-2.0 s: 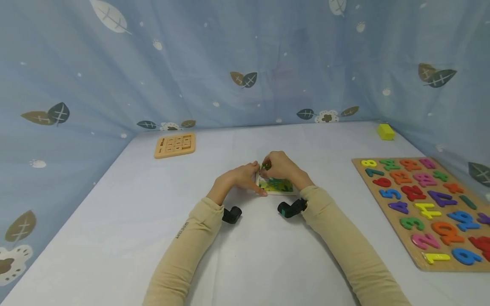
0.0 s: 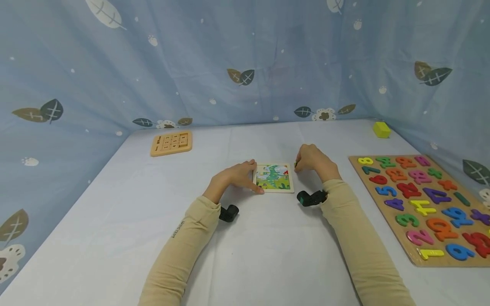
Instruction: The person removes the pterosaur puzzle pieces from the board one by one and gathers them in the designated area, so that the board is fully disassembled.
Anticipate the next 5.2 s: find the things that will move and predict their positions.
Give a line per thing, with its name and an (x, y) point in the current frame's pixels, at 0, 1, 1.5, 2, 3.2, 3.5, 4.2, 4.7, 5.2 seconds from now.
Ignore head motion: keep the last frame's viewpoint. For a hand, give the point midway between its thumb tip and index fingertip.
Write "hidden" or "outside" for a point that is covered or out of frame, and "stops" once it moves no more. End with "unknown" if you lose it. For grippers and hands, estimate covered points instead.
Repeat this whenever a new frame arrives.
white puzzle piece with teal pterosaur head: (273, 170) (272, 168) (272, 167) (270, 167) (270, 165) (280, 162) (303, 160) (309, 165) (311, 168)
right hand: (296, 167) (268, 170) (268, 169) (266, 169) (269, 163) (280, 161) (304, 159) (310, 161) (310, 165)

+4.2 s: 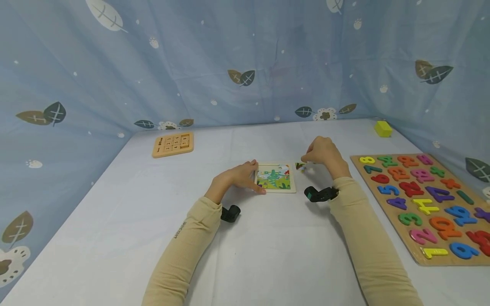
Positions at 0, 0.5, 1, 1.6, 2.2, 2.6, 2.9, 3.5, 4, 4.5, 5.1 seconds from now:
white puzzle piece with teal pterosaur head: (304, 160) (310, 165) (312, 167) (314, 168) hidden hidden hidden hidden hidden (314, 167) (314, 167)
pale blue corner puzzle piece with red spot: (286, 169) (286, 169) (286, 169) (286, 169) (286, 169) (284, 168) (283, 166) (284, 162) (292, 158) (299, 155) (311, 155)
right hand: (305, 159) (311, 161) (311, 165) (308, 162) (283, 166) (280, 170) (280, 169) (282, 165) (289, 158) (298, 155) (309, 155)

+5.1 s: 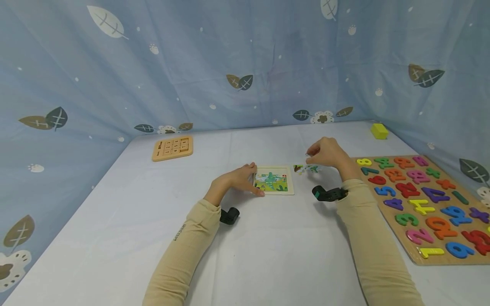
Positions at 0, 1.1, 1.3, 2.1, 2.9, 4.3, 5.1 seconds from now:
pale blue corner puzzle piece with red spot: (309, 157) (322, 163) (323, 167) (325, 172) stops
right hand: (306, 157) (320, 163) (322, 166) (326, 180) (324, 167) (257, 179) (255, 183)

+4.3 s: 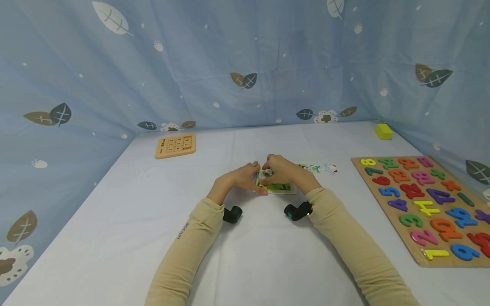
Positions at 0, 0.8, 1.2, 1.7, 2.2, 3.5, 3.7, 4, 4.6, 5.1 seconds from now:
pale blue and teal edge puzzle piece: (266, 174) (265, 175) (262, 175) (263, 172) (264, 170) (297, 175) (298, 176) (301, 179) stops
right hand: (261, 178) (258, 182) (259, 178) (259, 174) (260, 172) (297, 178) (299, 179) (301, 181) (300, 179) (281, 174)

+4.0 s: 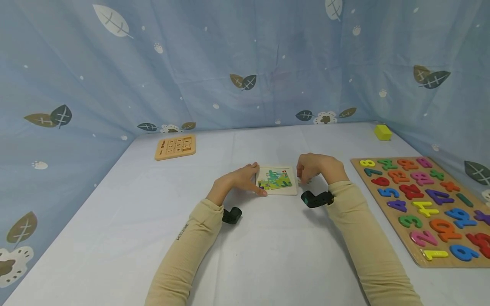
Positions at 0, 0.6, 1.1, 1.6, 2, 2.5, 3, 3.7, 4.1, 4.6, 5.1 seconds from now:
right hand: (301, 182) (299, 180) (281, 175) (270, 173) (270, 179) (269, 177) (268, 179) (269, 179) (270, 179) (270, 178) (266, 175)

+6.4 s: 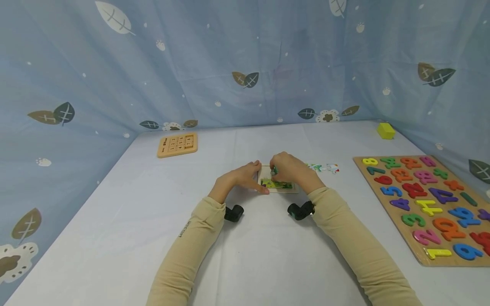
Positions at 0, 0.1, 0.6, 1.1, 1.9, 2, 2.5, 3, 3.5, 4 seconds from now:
puzzle piece with teal pterosaur body: (274, 171) (276, 170) (275, 170) (275, 169) (279, 168) (279, 168) (292, 165) (311, 171) (315, 176) (316, 177)
right hand: (271, 176) (272, 174) (271, 175) (271, 177) (276, 176) (275, 175) (288, 171) (308, 174) (313, 178) (314, 179)

